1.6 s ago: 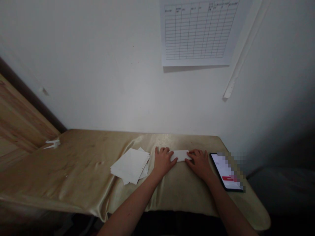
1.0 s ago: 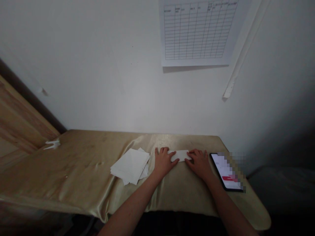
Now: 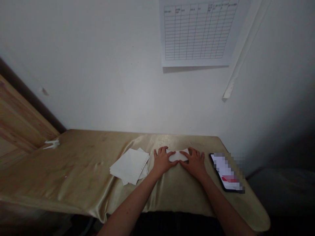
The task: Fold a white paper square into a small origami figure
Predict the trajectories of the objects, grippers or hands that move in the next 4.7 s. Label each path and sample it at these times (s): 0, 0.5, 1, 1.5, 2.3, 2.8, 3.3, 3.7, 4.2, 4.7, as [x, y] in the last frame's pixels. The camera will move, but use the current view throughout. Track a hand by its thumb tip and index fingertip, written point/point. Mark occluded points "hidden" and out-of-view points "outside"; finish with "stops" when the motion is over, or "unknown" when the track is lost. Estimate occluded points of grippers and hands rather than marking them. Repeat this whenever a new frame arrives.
left hand: [178, 162]/[175, 152] [174, 162]/[174, 153] [170, 163]/[172, 155] [167, 163]/[171, 155] [170, 164]/[171, 156] [177, 163]/[172, 154] [176, 164]/[172, 154] [171, 163]/[171, 154] [166, 163]/[171, 154] [165, 163]/[171, 155]
right hand: [180, 161]/[182, 152] [182, 161]/[183, 152] [186, 161]/[184, 152] [191, 161]/[186, 153] [185, 161]/[187, 155] [180, 162]/[187, 152] [183, 162]/[187, 152] [187, 162]/[187, 152] [191, 162]/[187, 153] [194, 161]/[187, 154]

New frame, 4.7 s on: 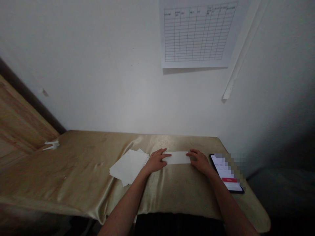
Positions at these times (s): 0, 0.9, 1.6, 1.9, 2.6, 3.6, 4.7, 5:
left hand: [165, 164]/[170, 156] [178, 164]/[172, 154] [175, 164]/[171, 154] [172, 165]/[171, 155] [164, 164]/[169, 156] [177, 164]/[171, 156] [169, 164]/[169, 156] [166, 164]/[168, 156]
right hand: [194, 162]/[187, 155] [181, 162]/[186, 152] [183, 162]/[186, 152] [186, 163]/[187, 153] [192, 163]/[188, 154] [180, 162]/[187, 153] [188, 162]/[189, 153] [191, 163]/[188, 154]

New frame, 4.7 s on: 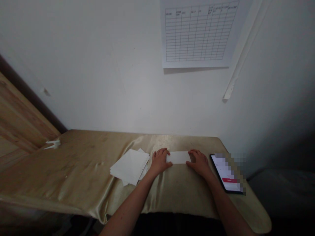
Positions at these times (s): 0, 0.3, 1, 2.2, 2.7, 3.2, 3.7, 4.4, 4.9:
left hand: [170, 164]/[169, 156] [166, 164]/[168, 156] [164, 164]/[168, 156] [173, 163]/[174, 156] [173, 164]/[174, 158] [176, 168]/[175, 160] [177, 170]/[178, 162] stops
right hand: [189, 162]/[189, 153] [191, 162]/[188, 154] [194, 163]/[188, 155] [186, 165]/[184, 155] [186, 162]/[184, 159] [186, 162]/[184, 161] [185, 160]/[183, 159] [184, 157]/[183, 158] [183, 157]/[183, 158]

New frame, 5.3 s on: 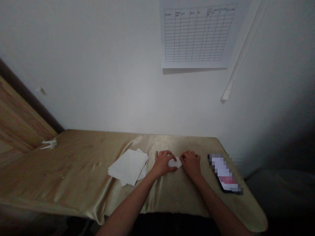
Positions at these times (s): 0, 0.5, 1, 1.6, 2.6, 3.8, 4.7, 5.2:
right hand: [182, 157]/[182, 158] [181, 156]/[183, 157] [180, 160]/[183, 157] [182, 160]/[187, 156] [189, 154]/[188, 156] [184, 160]/[182, 156] [185, 157]/[184, 158] [184, 157]/[183, 158]

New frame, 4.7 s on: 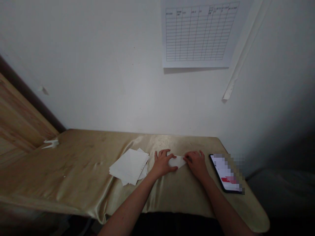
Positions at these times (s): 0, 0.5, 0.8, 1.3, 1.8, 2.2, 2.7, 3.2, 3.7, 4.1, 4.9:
right hand: [186, 157]/[185, 158] [184, 157]/[184, 158] [185, 157]/[183, 158] [185, 157]/[183, 158] [184, 157]/[183, 158] [185, 157]/[183, 158] [184, 157]/[184, 158] [183, 156]/[183, 156] [184, 162]/[183, 157] [182, 164]/[183, 158] [188, 159]/[187, 155]

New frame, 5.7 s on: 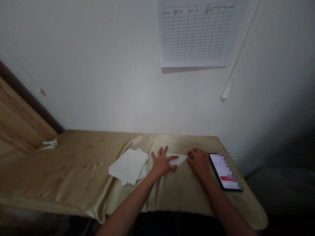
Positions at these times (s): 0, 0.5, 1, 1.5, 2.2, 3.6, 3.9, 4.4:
right hand: [190, 155]/[189, 154] [190, 155]/[189, 154] [187, 157]/[188, 154] [180, 164]/[183, 154] [181, 163]/[184, 154] [190, 154]/[190, 153] [188, 156]/[188, 154] [179, 165]/[184, 154]

